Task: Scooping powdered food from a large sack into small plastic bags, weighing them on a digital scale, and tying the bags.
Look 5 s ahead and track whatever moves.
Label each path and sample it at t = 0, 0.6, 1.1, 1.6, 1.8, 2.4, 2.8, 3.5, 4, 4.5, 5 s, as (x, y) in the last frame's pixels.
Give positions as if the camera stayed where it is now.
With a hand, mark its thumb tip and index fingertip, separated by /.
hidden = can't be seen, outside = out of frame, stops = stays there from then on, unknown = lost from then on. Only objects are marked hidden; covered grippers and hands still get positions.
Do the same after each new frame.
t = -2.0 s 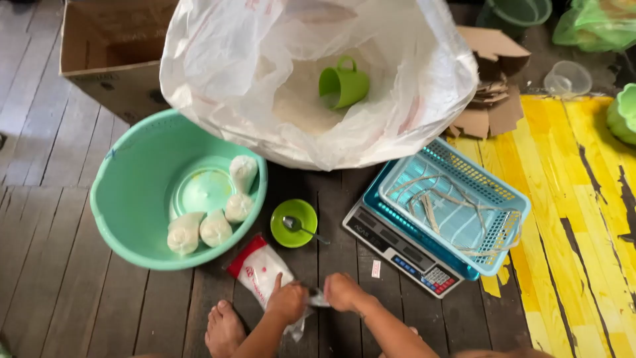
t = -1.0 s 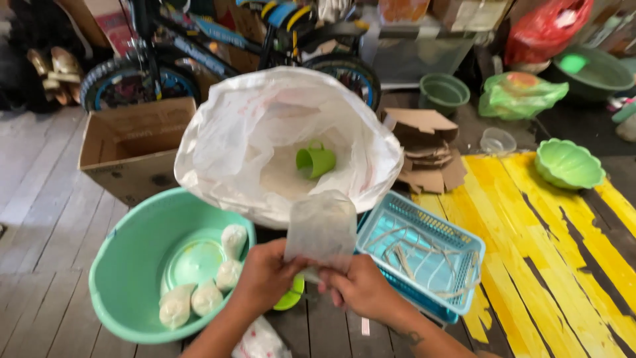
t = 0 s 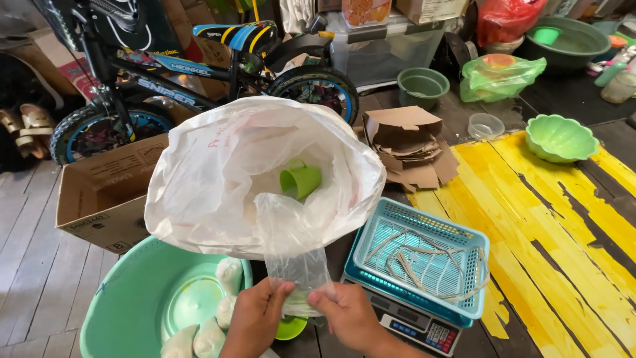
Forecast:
small clear plastic bag: (294, 257) (308, 269) (307, 273) (309, 288) (302, 286) (209, 216) (214, 207) (211, 202) (203, 217) (196, 211) (199, 208)
green plastic mug: (300, 181) (300, 181) (300, 181) (300, 181) (300, 181) (292, 179) (292, 175) (288, 174) (284, 173) (274, 172) (272, 176)
large white sack: (266, 177) (266, 177) (266, 177) (266, 177) (266, 177) (266, 177) (266, 177) (266, 177) (271, 168) (279, 178) (279, 178)
left hand: (289, 286)/(287, 301) (276, 287)/(275, 263) (301, 297)/(293, 283) (315, 325)/(318, 307) (288, 324)/(299, 325) (191, 235)/(185, 212) (188, 233)/(186, 210) (198, 229)/(199, 206) (175, 242)/(171, 212) (174, 245)/(172, 214) (187, 238)/(184, 217)
right hand: (311, 294)/(311, 311) (327, 290)/(320, 308) (327, 305)/(331, 289) (333, 310)/(335, 304) (345, 308)/(326, 296) (310, 171)/(310, 176) (288, 163)/(299, 155) (294, 186)/(296, 187) (283, 134)/(275, 94) (274, 176)/(289, 179) (290, 174)/(296, 182)

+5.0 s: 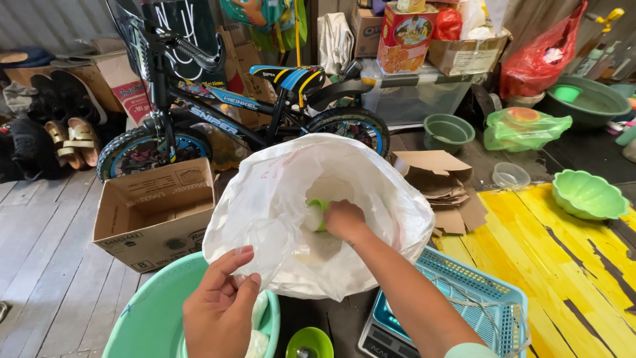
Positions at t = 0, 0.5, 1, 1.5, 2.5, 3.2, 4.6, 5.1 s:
small clear plastic bag: (266, 249) (263, 249) (245, 256) (259, 251) (329, 201) (339, 218) (331, 228) (330, 219)
green plastic mug: (317, 215) (319, 223) (319, 215) (321, 203) (385, 185) (362, 179) (346, 172) (377, 195)
left hand: (254, 279)/(253, 257) (244, 281)/(246, 262) (233, 286)/(229, 267) (246, 281)/(242, 262) (306, 208)/(310, 186) (322, 211)/(322, 187) (330, 215)/(314, 188) (313, 209)/(305, 184)
right hand: (330, 213)/(335, 221) (260, 177)/(264, 182) (332, 210)/(333, 216) (333, 219)/(333, 227) (406, 184)/(414, 199) (373, 178)/(379, 184) (349, 199)/(358, 204) (378, 210)/(388, 211)

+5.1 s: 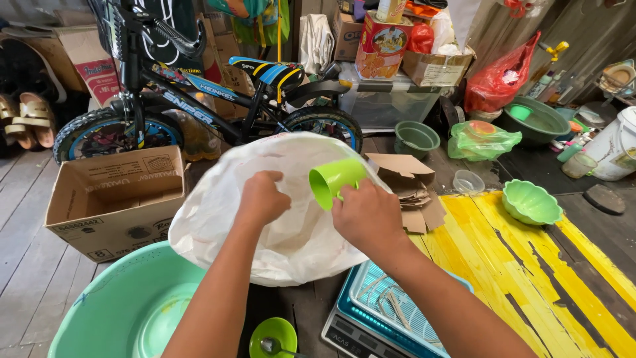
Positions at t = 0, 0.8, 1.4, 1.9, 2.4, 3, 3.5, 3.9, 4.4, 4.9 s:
small clear plastic bag: (295, 209) (274, 217) (277, 216) (285, 218) (288, 221) (291, 221) (292, 221) (290, 222) (285, 218) (282, 217)
green plastic mug: (336, 183) (291, 195) (323, 194) (313, 175) (310, 177) (304, 168) (301, 166) (297, 165) (308, 159) (319, 196)
left hand: (279, 198)/(273, 175) (261, 221)/(255, 194) (268, 213)/(262, 191) (277, 214)/(270, 190) (278, 214)/(275, 189) (279, 214)/(275, 189) (279, 214)/(275, 188) (277, 211)/(273, 186) (273, 209)/(269, 185) (265, 208)/(267, 187)
right hand: (339, 200)/(349, 202) (291, 208)/(291, 209) (339, 197)/(341, 210) (332, 179)/(342, 192) (320, 183)/(328, 189) (314, 184)/(322, 185) (312, 184)/(320, 182) (308, 190)/(315, 188) (317, 192)/(328, 193) (318, 207)/(324, 209)

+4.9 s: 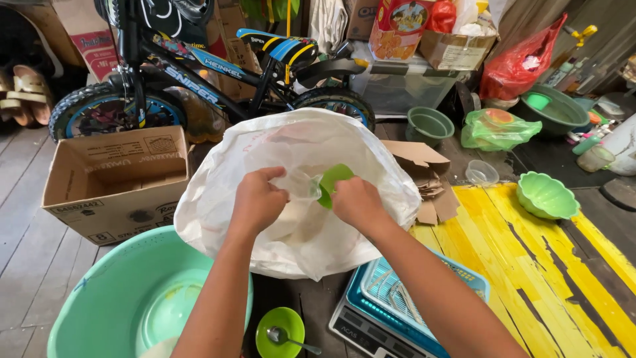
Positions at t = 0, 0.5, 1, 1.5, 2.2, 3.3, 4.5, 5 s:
small clear plastic bag: (298, 207) (291, 205) (288, 202) (304, 206) (304, 206) (298, 207) (317, 191) (319, 190)
green plastic mug: (336, 185) (302, 187) (342, 181) (333, 155) (318, 146) (328, 190) hidden (315, 195)
left hand: (280, 196)/(282, 173) (275, 194)/(274, 171) (277, 192)/(271, 170) (292, 196)/(286, 173) (292, 195)/(284, 170) (283, 200)/(282, 173) (291, 167)/(289, 172) (292, 167)/(297, 158)
right hand: (335, 197)/(340, 199) (297, 203)/(300, 205) (357, 185)/(365, 201) (342, 167)/(354, 176) (327, 173)/(337, 174) (344, 183)/(346, 193) (350, 170)/(343, 180) (351, 166)/(339, 168)

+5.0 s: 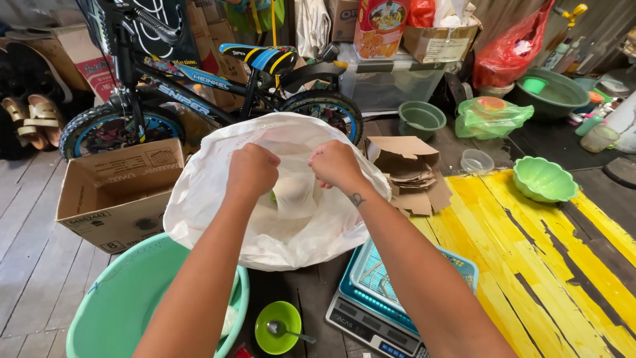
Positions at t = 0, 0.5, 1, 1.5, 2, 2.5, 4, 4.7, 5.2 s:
small clear plastic bag: (294, 189) (288, 178) (336, 203) (443, 233) (460, 277) (469, 284) (479, 304) (465, 304) (465, 304)
left hand: (269, 170)/(274, 162) (268, 128)/(288, 128) (329, 136)/(346, 137) (318, 294)/(312, 271) (450, 292)/(472, 263) (461, 273)/(465, 271) (494, 327)/(484, 324) outside outside
right hand: (319, 165)/(311, 168) (330, 150)/(324, 142) (317, 258)/(323, 183) (429, 275)/(437, 229) (440, 307)/(448, 269) (457, 304)/(468, 267) (507, 283)/(506, 279) (436, 347)/(432, 338) outside

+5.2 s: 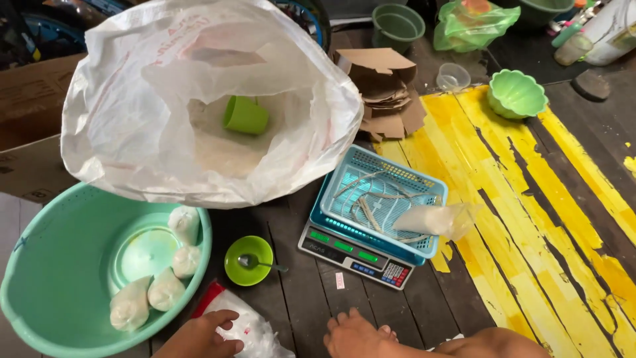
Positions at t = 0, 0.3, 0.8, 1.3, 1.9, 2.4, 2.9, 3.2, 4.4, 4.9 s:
small lime green bowl: (248, 261) (248, 261) (248, 261) (257, 256) (249, 281) (229, 264) (240, 257) (227, 250) (347, 201) (471, 221)
metal spoon: (257, 263) (257, 263) (260, 262) (295, 210) (225, 150) (260, 132) (256, 126) (256, 128) (371, 197) (500, 225)
left hand: (240, 346)/(237, 318) (247, 341)/(242, 315) (241, 303)/(235, 298) (242, 264)/(232, 265) (219, 292)/(210, 284) (191, 279)/(196, 263) (207, 269)/(205, 252) (182, 248)/(189, 238) (314, 197)/(315, 201) (453, 212)/(435, 212)
right hand: outside/(335, 347) (330, 339)/(325, 326) (279, 263)/(284, 275) (335, 225)/(330, 213) (233, 147)/(239, 160) (275, 135)/(270, 132) (267, 125)/(259, 128) (281, 121)/(276, 131) (426, 202)/(415, 197) (551, 246)/(538, 236)

